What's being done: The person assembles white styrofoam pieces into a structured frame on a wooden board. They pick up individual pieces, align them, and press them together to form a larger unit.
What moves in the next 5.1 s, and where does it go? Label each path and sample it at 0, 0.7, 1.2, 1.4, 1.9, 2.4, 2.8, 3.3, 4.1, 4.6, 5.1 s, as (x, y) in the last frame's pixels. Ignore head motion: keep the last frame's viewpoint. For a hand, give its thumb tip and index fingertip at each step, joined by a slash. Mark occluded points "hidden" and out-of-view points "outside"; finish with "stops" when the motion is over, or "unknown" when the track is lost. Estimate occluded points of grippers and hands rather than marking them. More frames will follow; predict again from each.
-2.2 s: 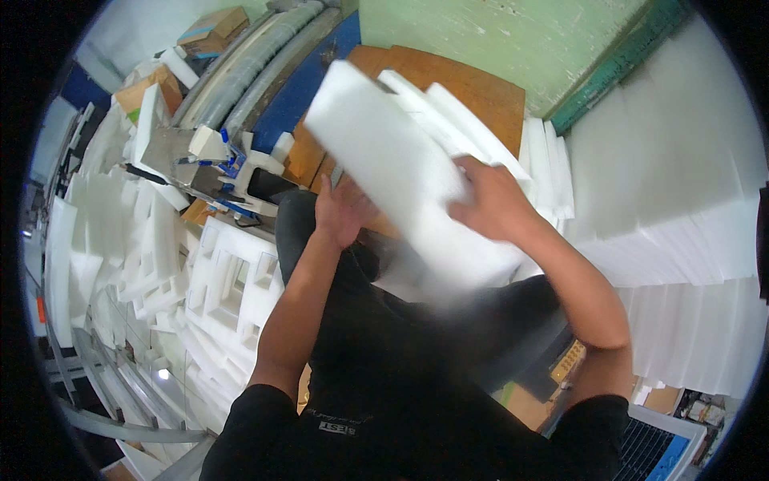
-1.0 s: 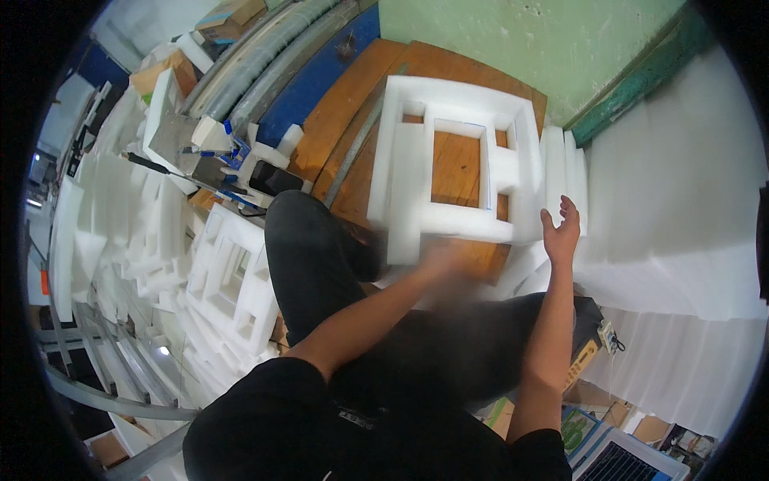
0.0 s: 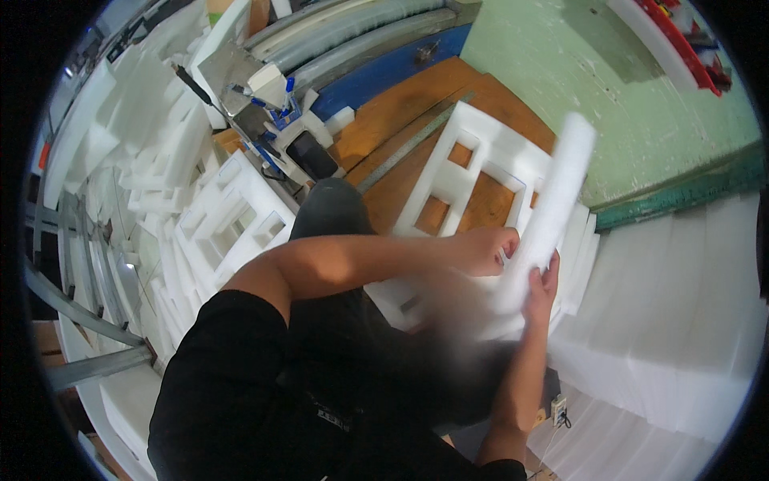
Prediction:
long white foam strip: (548, 210) (439, 81) (395, 51) (378, 41) (344, 17) (334, 0) outside outside (484, 85) (498, 54) outside
left hand: (497, 274)/(512, 251) (473, 278)/(476, 275) (470, 264)/(478, 264) (471, 262)/(481, 261) (473, 270)/(486, 266) (508, 269)/(521, 260) (484, 267)/(498, 263) (504, 252)/(527, 233) (419, 65)/(450, 71) (399, 57)/(413, 55) (391, 62)/(406, 69)
right hand: (530, 268)/(545, 246) (461, 117)/(457, 79) (416, 77)/(400, 46) (393, 59)/(378, 30) (342, 24)/(330, 1) outside outside (327, 2)/outside (474, 89)/(457, 84) (481, 59)/(479, 52) (384, 7)/outside

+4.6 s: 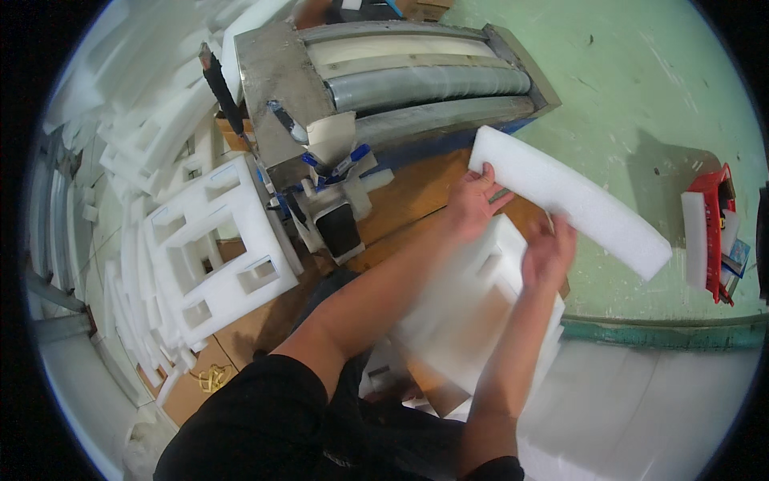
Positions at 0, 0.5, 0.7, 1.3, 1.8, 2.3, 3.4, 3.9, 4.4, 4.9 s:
white foam frame with cutouts: (475, 319) (475, 319) (475, 319) (475, 319) (475, 319) (488, 315) (504, 320) (492, 316) stops
long white foam strip: (571, 198) (542, 55) (531, 38) (542, 38) (509, 18) (590, 143) (477, 336) (456, 328) stops
left hand: (486, 163)/(497, 163) (471, 158)/(476, 164) (465, 159)/(471, 165) (463, 161)/(471, 168) (461, 169)/(470, 171) (496, 235)/(491, 216) (441, 255)/(434, 245) (451, 257)/(438, 256) stops
right hand: (567, 221)/(564, 205) (487, 79)/(506, 76) (472, 67)/(496, 66) (479, 55)/(494, 54) (444, 41)/(468, 43) (603, 165)/(582, 146) (476, 381)/(494, 363) (471, 380)/(481, 360) (473, 378)/(482, 357) (475, 374)/(484, 354)

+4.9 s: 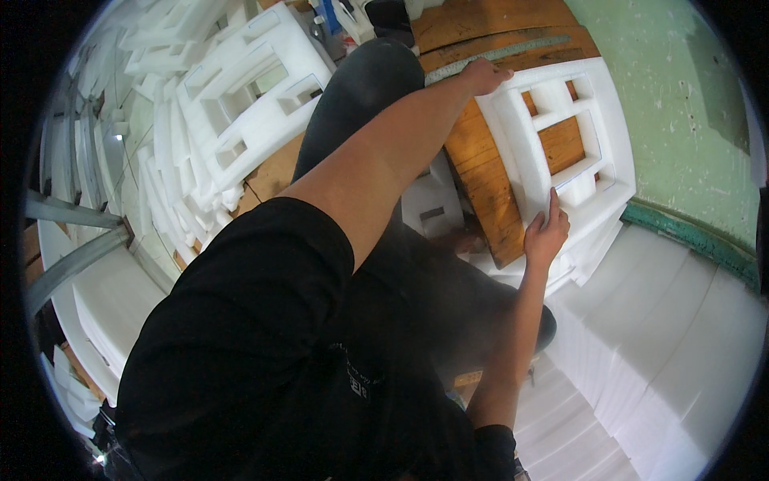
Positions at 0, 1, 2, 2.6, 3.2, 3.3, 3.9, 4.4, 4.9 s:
long white foam strip: (523, 154) (528, 158) (531, 178) (524, 150) (518, 143) (518, 143) (523, 144) (522, 148) (519, 141)
left hand: (516, 75)/(494, 80) (528, 111)/(504, 84) (525, 164)/(558, 155) (524, 189)/(548, 219) (525, 186)/(547, 213) (525, 186)/(547, 212) (529, 193)/(551, 210) (533, 213)/(546, 208) (531, 214)/(546, 208)
right hand: (541, 217)/(554, 189) (549, 211)/(554, 183) (576, 226)/(589, 219) (560, 227)/(572, 220) (558, 225)/(569, 217) (558, 225)/(569, 217) (563, 226)/(575, 219) (537, 235)/(538, 240) (535, 235)/(538, 237)

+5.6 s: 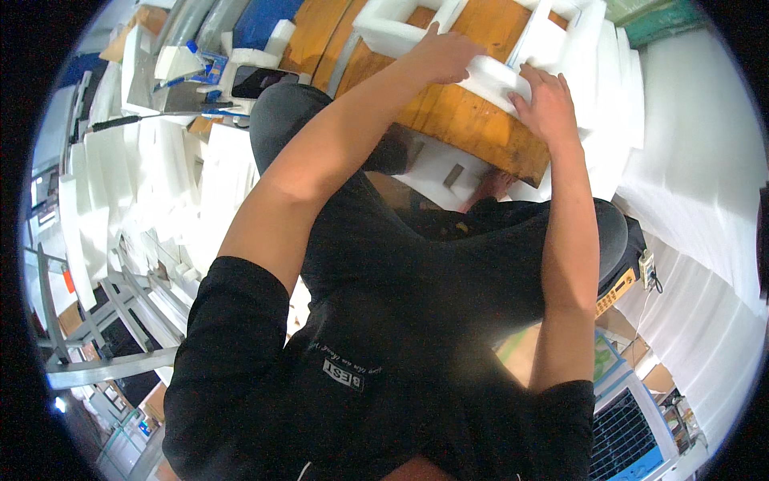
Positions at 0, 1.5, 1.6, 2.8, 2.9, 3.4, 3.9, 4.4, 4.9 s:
long white foam strip: (475, 70) (460, 71) (462, 74) (466, 89) (466, 89) (464, 87) (467, 88) (471, 87) (475, 87)
left hand: (462, 76)/(482, 54) (416, 35)/(376, 27) (423, 41)/(386, 34) (426, 48)/(385, 42) (428, 49)/(389, 42) (426, 48)/(395, 40) (423, 45)/(394, 38) (425, 43)/(397, 37) (430, 44)/(396, 37)
right hand: (513, 89)/(524, 67) (509, 70)/(518, 67) (510, 75)/(519, 73) (452, 48)/(467, 45) (452, 49)/(468, 45) (456, 50)/(471, 48) stops

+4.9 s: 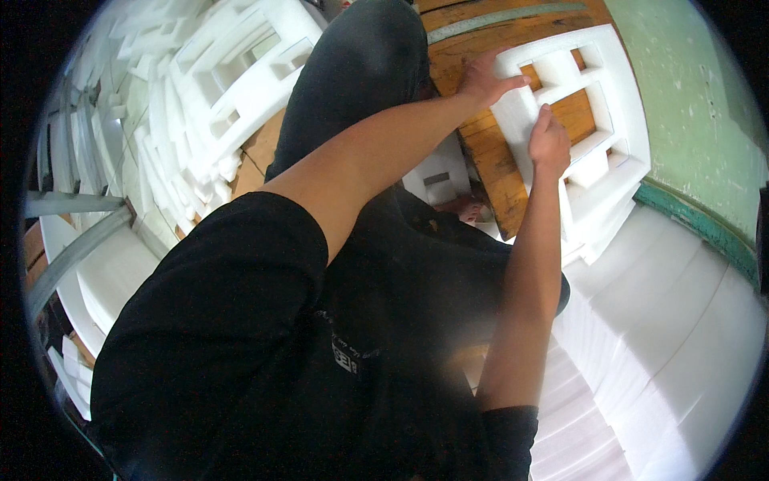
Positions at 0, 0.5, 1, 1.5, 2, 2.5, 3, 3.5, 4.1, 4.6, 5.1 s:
long white foam strip: (523, 142) (522, 139) (522, 138) (522, 139) (520, 140) (519, 137) (514, 138) (511, 138) (513, 131) (508, 129) (538, 169)
right hand: (545, 110)/(543, 117) (545, 111)/(543, 119) (546, 111)/(543, 122) (545, 110)/(542, 123) (544, 110)/(543, 122) (543, 107)/(539, 121) (511, 110)/(532, 112) (511, 111)/(532, 110) stops

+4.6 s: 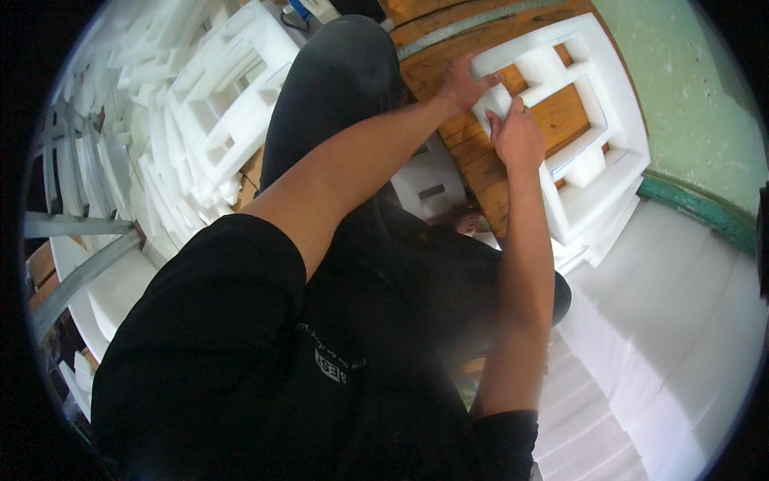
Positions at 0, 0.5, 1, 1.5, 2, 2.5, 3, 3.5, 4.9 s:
long white foam strip: (495, 132) (531, 171) (507, 142) (507, 138) (511, 140) (514, 145) stops
left hand: (500, 80)/(488, 53) (497, 76)/(482, 52) (484, 63)/(468, 33) (474, 50)/(465, 38) (482, 54)/(473, 46) (482, 56)/(475, 48) (488, 60)/(483, 49) (487, 59)/(479, 52) (492, 63)/(485, 53)
right hand: (493, 112)/(515, 110) (495, 115)/(512, 108) (608, 235)/(601, 224) (583, 211)/(565, 188) (588, 214)/(567, 193) (590, 217)/(576, 195) stops

